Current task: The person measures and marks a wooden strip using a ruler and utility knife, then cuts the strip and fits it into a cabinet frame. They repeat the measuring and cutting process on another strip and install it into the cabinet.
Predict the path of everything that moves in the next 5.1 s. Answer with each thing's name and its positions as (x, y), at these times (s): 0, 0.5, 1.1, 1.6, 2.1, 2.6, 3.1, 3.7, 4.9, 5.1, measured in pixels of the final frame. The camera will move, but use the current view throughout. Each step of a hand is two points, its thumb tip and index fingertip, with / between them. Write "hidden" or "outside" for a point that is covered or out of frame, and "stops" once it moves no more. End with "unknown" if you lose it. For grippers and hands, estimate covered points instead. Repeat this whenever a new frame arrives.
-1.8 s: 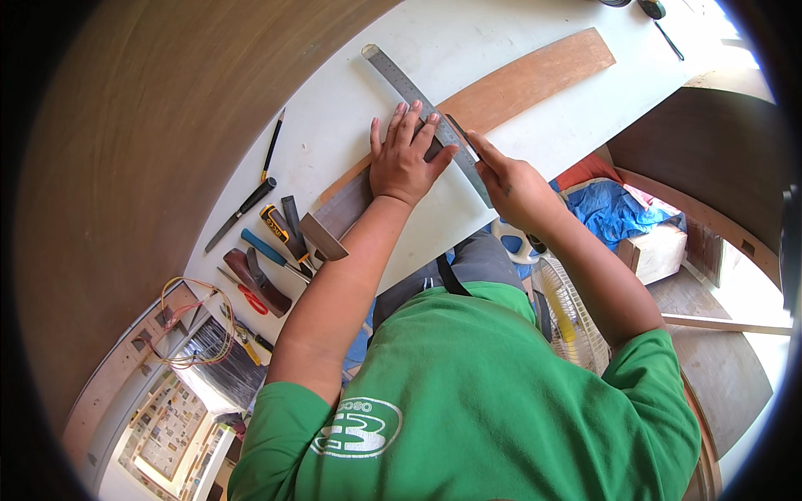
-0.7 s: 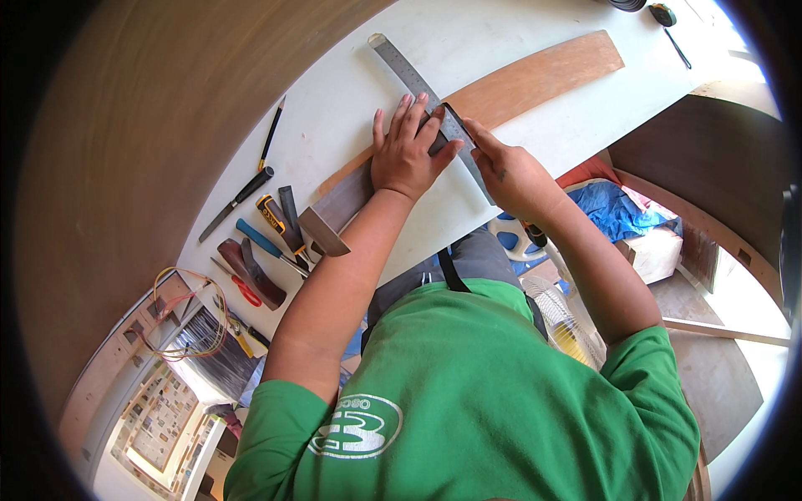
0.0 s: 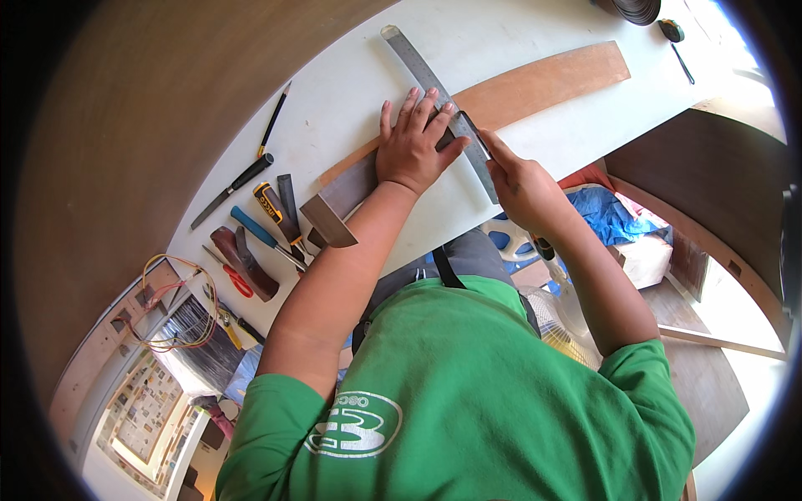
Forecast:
black and yellow utility knife: (493, 159) (499, 170) (502, 178) (517, 178) (489, 150) (488, 147) (486, 147) (492, 157) (502, 178) (505, 181)
right hand: (491, 166)/(483, 132) (498, 176)/(490, 142) (504, 185)/(495, 152) (512, 186)/(506, 150) (488, 156)/(482, 126) (485, 149)/(478, 118) (484, 153)/(477, 121) (489, 159)/(481, 125) (502, 182)/(495, 147) (505, 188)/(497, 152)

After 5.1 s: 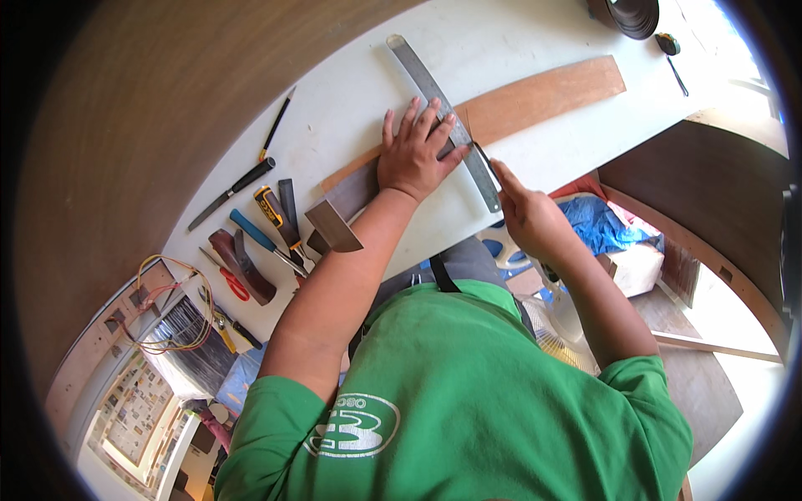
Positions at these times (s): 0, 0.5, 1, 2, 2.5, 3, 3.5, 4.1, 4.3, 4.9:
steel ruler: (449, 118) (452, 120) (451, 133) (420, 121) (400, 89) stops
black and yellow utility knife: (503, 190) (529, 187) (531, 186) (534, 107) (478, 112) (465, 116) (347, 128) (331, 148) stops
dark brown veneer strip: (353, 194) (352, 189) (352, 187) (251, 273) (227, 293) (236, 338) (248, 408) (261, 407) (244, 379) (248, 396)
left hand: (462, 146)/(450, 116) (462, 148)/(448, 117) (464, 160)/(434, 105) (333, 308)/(339, 241) (271, 332)/(279, 252) (244, 361)/(245, 305) (265, 411)/(237, 386) (278, 408)/(268, 395) (282, 417)/(273, 401) (287, 419)/(282, 401)
right hand: (503, 197)/(496, 162) (511, 192)/(519, 172) (499, 192)/(513, 186) (513, 122)/(510, 105) (477, 114)/(484, 105) (465, 122)/(478, 120) (366, 124)/(356, 109) (317, 375)/(305, 363) (301, 499)/(278, 496) (334, 492)/(327, 488)

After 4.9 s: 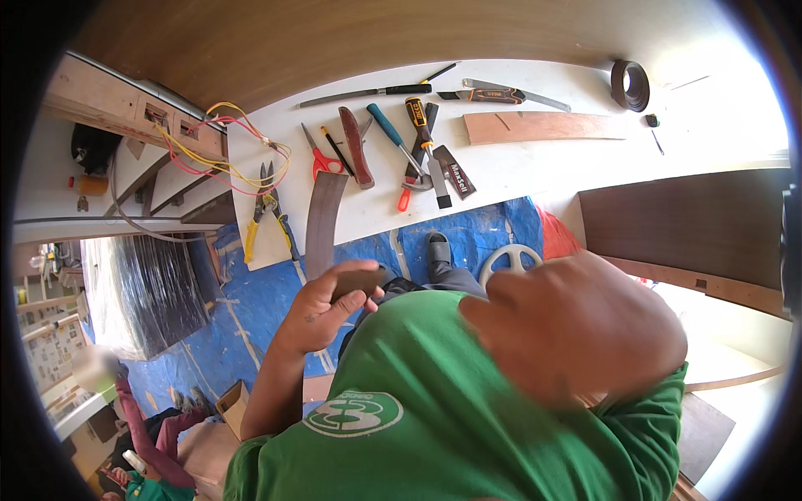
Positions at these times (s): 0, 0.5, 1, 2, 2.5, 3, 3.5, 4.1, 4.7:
dark brown veneer strip: (322, 244) (376, 225) (371, 274) (346, 323) (361, 337) (354, 329) (353, 339) (358, 322) (351, 310)
chisel with yellow and black handle: (426, 142) (426, 142) (426, 142) (426, 142) (435, 139) (443, 128) stops
claw hammer with blue handle: (397, 140) (397, 140) (397, 140) (397, 140) (397, 140) (397, 140) (398, 142) (379, 132) (378, 123)
left hand: (365, 296)/(371, 266) (428, 262)/(402, 224) (356, 317)/(325, 284) (276, 331)/(264, 315) (293, 360)/(277, 337) (245, 355)/(260, 293) (269, 329)/(269, 286) (274, 309)/(279, 269) (245, 276)/(285, 236)
right hand: (505, 339)/(500, 324) (442, 236)/(444, 241) (421, 258)/(438, 259) (456, 165)/(434, 151) (443, 138)/(427, 139) (448, 127)/(436, 128) (425, 195)/(416, 181) (386, 187)/(379, 175) (417, 185)/(421, 142)

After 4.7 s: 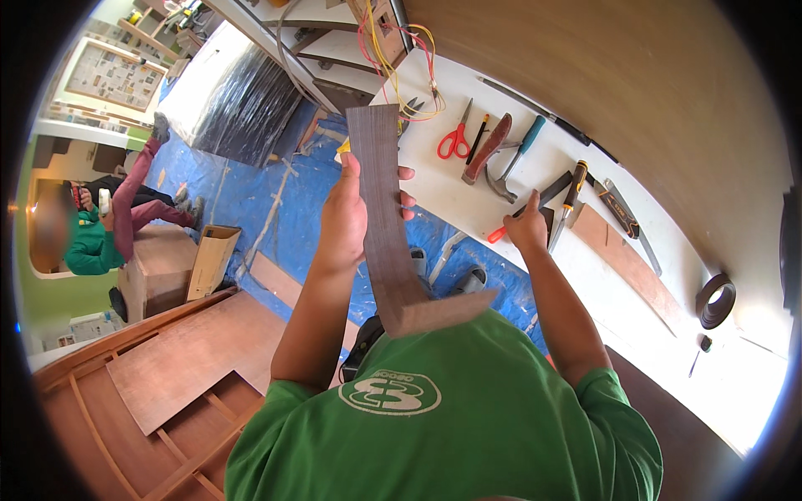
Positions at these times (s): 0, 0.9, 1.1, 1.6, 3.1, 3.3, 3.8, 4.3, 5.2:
dark brown veneer strip: (387, 250) (397, 234) (398, 250) (370, 390) (327, 407) (315, 402) (321, 409) (328, 410) (446, 445)
flat metal file with red handle: (534, 204) (552, 353) (529, 401) (464, 466) (470, 484) (460, 489) (447, 470) (451, 467) outside
left hand: (342, 153)/(393, 157) (462, 144)/(480, 190) (495, 197)/(495, 231) (481, 363)/(482, 369) (433, 412)/(427, 411) (427, 403)/(415, 403) (430, 419)/(417, 417) (432, 421)/(421, 417) (438, 455)/(454, 430)
right hand: (508, 219)/(539, 193) (546, 350)/(520, 351) (529, 385)/(502, 382) (463, 416)/(452, 415) (483, 447)/(473, 449) (472, 469)/(466, 468) (466, 455)/(471, 460) (469, 445)/(469, 445) (439, 490)/(465, 465)

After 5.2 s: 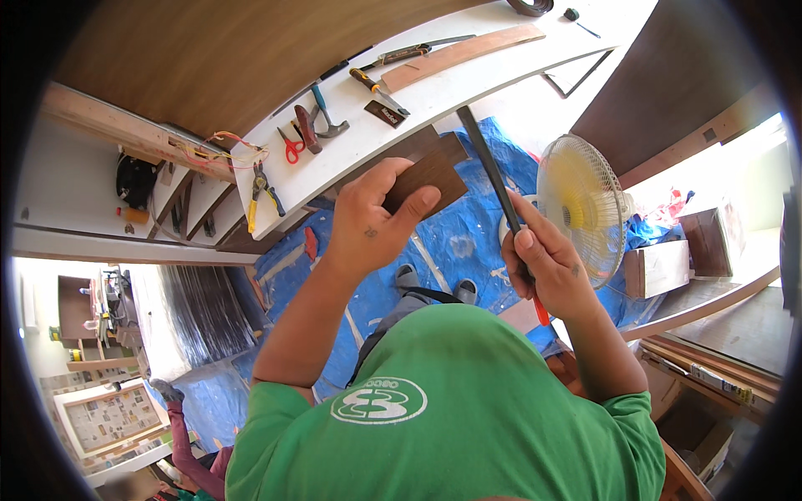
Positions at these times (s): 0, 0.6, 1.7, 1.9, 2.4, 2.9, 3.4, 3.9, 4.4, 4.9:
dark brown veneer strip: (429, 183) (440, 188) (436, 200) (436, 201) (439, 199) (411, 179) (433, 204) (408, 198) (421, 205) (435, 210)
flat metal file with red handle: (506, 207) (492, 230) (474, 218) (476, 220) (472, 215) (503, 232) (463, 209) (493, 230) (491, 204) (494, 203)
left hand: (435, 193)/(414, 171) (429, 185)/(425, 179) (419, 179)/(417, 186) (418, 180)/(418, 188) (419, 177)/(417, 186) (384, 165)/(382, 176) (407, 182)/(407, 194) (375, 170)/(385, 184) (397, 177)/(404, 193) (412, 182)/(417, 199)
right hand: (523, 233)/(503, 196) (509, 259)/(487, 220) (488, 260)/(475, 216) (490, 264)/(476, 220) (487, 264)/(474, 222) (507, 274)/(504, 227) (485, 260)/(474, 210) (507, 273)/(501, 230) (500, 238)/(493, 193) (501, 232)/(495, 188)

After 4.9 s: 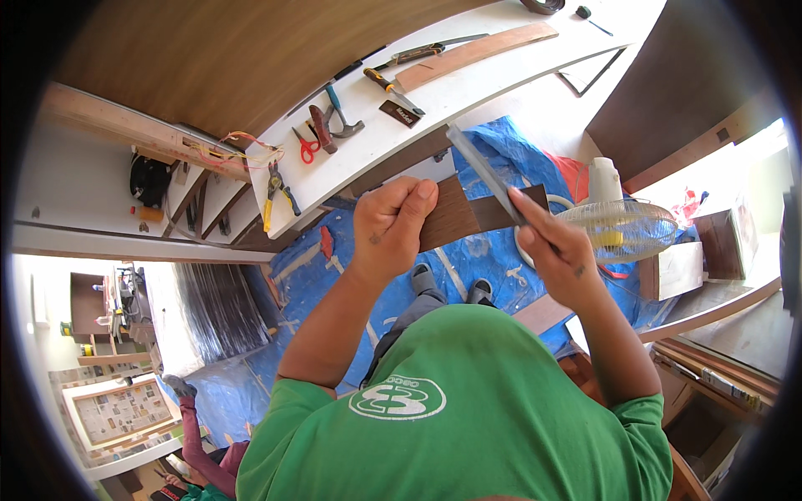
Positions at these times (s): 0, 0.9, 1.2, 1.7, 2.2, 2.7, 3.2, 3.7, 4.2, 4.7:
dark brown veneer strip: (450, 212) (475, 223) (478, 230) (436, 185) (431, 179) (442, 192) (445, 214) (456, 202) (444, 179) (453, 187)
flat metal file with red handle: (509, 204) (529, 177) (526, 175) (522, 235) (527, 242) (525, 239) (527, 240) (522, 226) (508, 246) (524, 226)
left hand: (427, 184)/(432, 201) (453, 201)/(450, 217) (453, 206)/(450, 220) (413, 175)/(414, 190) (398, 157)/(404, 176) (420, 153)/(429, 175) (421, 167)/(428, 188) (424, 162)/(430, 185) (410, 151)/(419, 173) (420, 172)/(428, 184)
right hand: (516, 234)/(510, 190) (519, 194)/(503, 190) (494, 200)/(501, 214) (524, 270)/(518, 230) (526, 274)/(527, 226) (528, 263)/(525, 207) (537, 272)/(533, 220) (535, 268)/(531, 222) (519, 283)/(511, 243) (516, 237)/(495, 235)

